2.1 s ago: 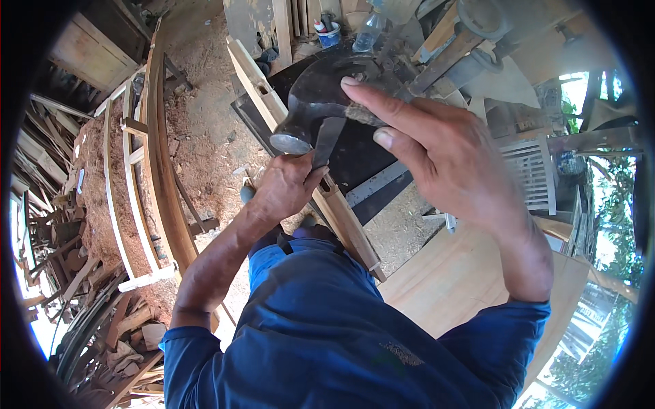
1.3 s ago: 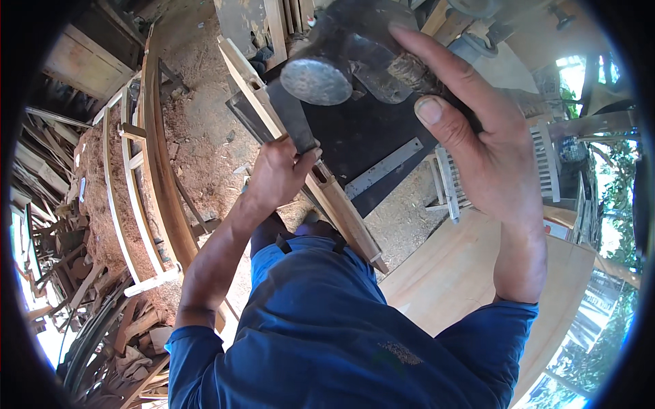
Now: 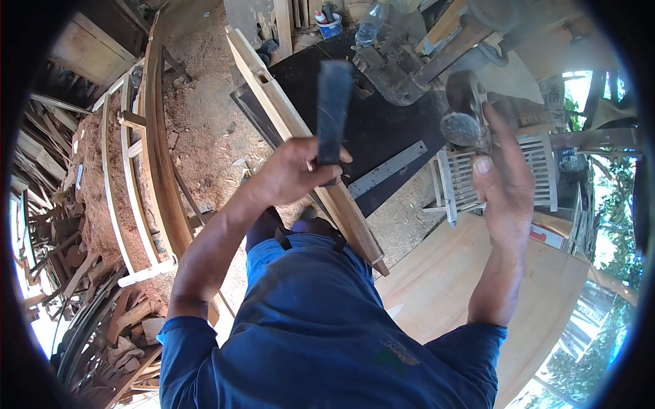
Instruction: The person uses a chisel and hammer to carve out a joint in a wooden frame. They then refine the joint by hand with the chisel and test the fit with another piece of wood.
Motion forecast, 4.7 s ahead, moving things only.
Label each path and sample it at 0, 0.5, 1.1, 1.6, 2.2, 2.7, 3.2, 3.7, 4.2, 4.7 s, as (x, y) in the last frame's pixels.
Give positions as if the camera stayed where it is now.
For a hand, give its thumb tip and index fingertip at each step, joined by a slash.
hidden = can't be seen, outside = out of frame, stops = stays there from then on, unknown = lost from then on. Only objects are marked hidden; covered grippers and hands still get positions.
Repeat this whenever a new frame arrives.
claw hammer: (475, 128) (472, 196) (512, 241) (506, 243) (505, 232) (503, 218) (530, 230) (540, 233) (508, 224) (493, 229)
flat steel chisel: (331, 128) (327, 100) (409, 223) (404, 220) (401, 200) (389, 198) (395, 195) (412, 200) (403, 188) (317, 149)
left hand: (335, 171)/(340, 165) (347, 143)/(361, 114) (406, 238)/(419, 222) (412, 238)/(410, 215) (410, 216)/(423, 196) (405, 215)/(413, 189) (404, 214)/(406, 192) (422, 222)/(427, 205) (407, 205)/(416, 183) (331, 159)/(328, 141)
right hand: (477, 156)/(487, 111) (467, 199)/(477, 167) (515, 235)/(511, 214) (502, 235)/(500, 218) (501, 228)/(498, 228) (502, 218)/(498, 225) (522, 254)/(526, 199) (527, 250)/(544, 199) (493, 250)/(511, 199) (480, 231)/(484, 207)

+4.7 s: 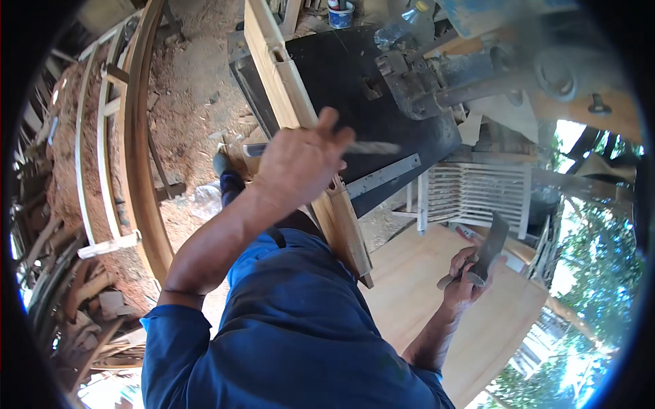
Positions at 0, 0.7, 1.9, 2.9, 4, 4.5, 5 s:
claw hammer: (481, 261) (425, 216) (392, 225) hidden (379, 120) (344, 79) hidden
flat steel chisel: (322, 148) (321, 150) (336, 196) (309, 195) hidden hidden hidden
left hand: (335, 162)/(337, 143) (342, 161)/(323, 145) (347, 223)/(345, 187) (366, 224)/(365, 211) (188, 257)/(188, 246) (197, 261)/(195, 253) (198, 259)/(196, 259)
right hand: (470, 261)/(476, 238) (414, 227)/(421, 217) (380, 237)/(382, 219) (399, 138)/(397, 128) (386, 147)/(395, 135) (344, 97)/(342, 91) (326, 94)/(328, 92)

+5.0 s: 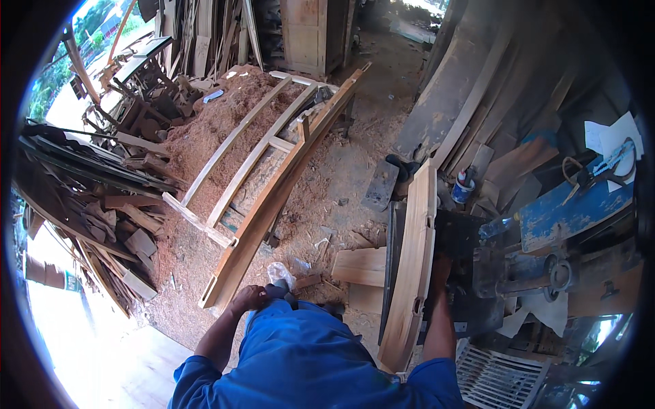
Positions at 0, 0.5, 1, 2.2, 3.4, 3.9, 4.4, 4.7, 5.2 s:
short wooden piece with tenons: (308, 280) (308, 280) (308, 280) (308, 280) (308, 280) (361, 274) (307, 200) (321, 170) (339, 208)
left hand: (269, 299)/(265, 297) (278, 289)/(277, 284) (288, 274)/(286, 272) (275, 252)/(274, 253) (290, 225)/(289, 227) (291, 224)/(292, 223) (300, 202)/(299, 190) (318, 165)/(325, 168) (332, 208)/(338, 206)
right hand: (431, 256)/(432, 255) (460, 253)/(461, 249) (466, 251)/(472, 240) (313, 256)/(317, 250) (357, 234)/(354, 239) (362, 248)/(359, 256) (320, 183)/(335, 181) (340, 140)/(368, 131) (380, 312)/(446, 240)

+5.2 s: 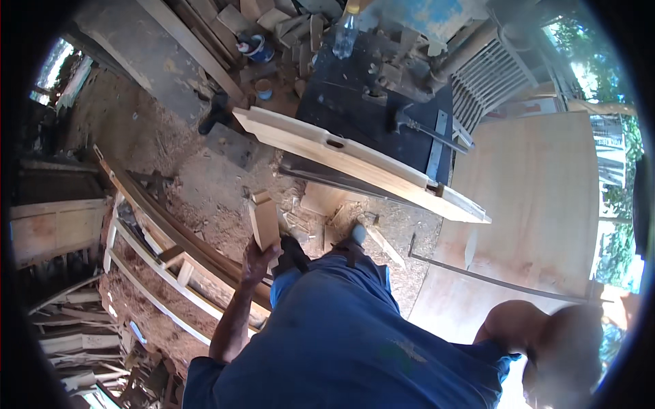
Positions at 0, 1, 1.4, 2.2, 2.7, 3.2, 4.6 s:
short wooden piece with tenons: (264, 220) (275, 223) (262, 214) (266, 205) (278, 210) (285, 223) (474, 172)
black marker pen: hidden hidden hidden (353, 220) (356, 224) (353, 231) (508, 168)
left hand: (276, 248)/(271, 236) (271, 234)/(278, 227) (267, 235)/(270, 211) (262, 226)/(289, 169) (291, 245)/(300, 180) (304, 232)/(307, 195) (446, 189)/(447, 160)

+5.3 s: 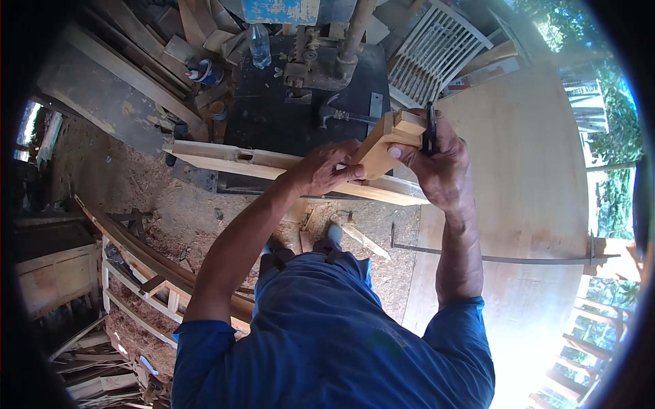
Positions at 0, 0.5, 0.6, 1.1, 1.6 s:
black marker pen: (430, 129) (438, 137) (436, 141) (427, 134) (421, 131)
right hand: (391, 148)/(403, 118) (397, 154)/(414, 123) (395, 153)/(412, 123) (394, 156)/(414, 120) (390, 158)/(413, 133)

